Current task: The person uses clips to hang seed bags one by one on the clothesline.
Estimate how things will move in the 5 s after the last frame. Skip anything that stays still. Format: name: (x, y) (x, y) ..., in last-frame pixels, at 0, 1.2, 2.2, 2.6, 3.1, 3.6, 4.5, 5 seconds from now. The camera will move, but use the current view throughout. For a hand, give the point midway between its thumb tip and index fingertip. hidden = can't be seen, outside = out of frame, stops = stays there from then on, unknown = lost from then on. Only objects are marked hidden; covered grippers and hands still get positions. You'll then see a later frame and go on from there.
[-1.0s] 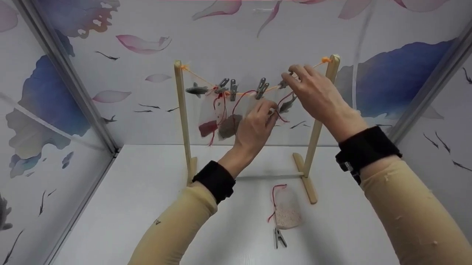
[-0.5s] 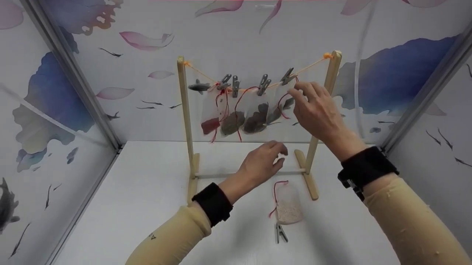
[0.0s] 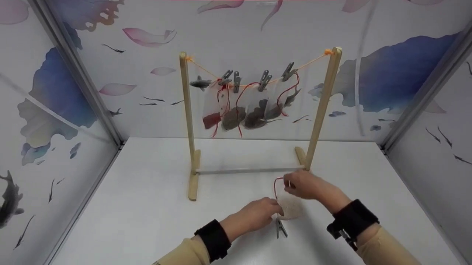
pale seed bag with red drawstring: (289, 204) (289, 204) (289, 204) (289, 204) (289, 204) (287, 207) (300, 157) (306, 118)
gray clothes clip: (280, 228) (276, 234) (279, 227) (286, 221) (310, 181) (302, 146) (318, 64) (312, 61)
left hand: (280, 214) (275, 233) (277, 226) (286, 217) (288, 193) (282, 198) (307, 139) (306, 100)

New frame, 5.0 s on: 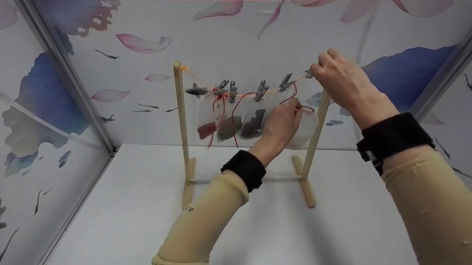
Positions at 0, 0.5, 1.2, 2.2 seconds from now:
left hand: (303, 111) (302, 92) (303, 87) (304, 91)

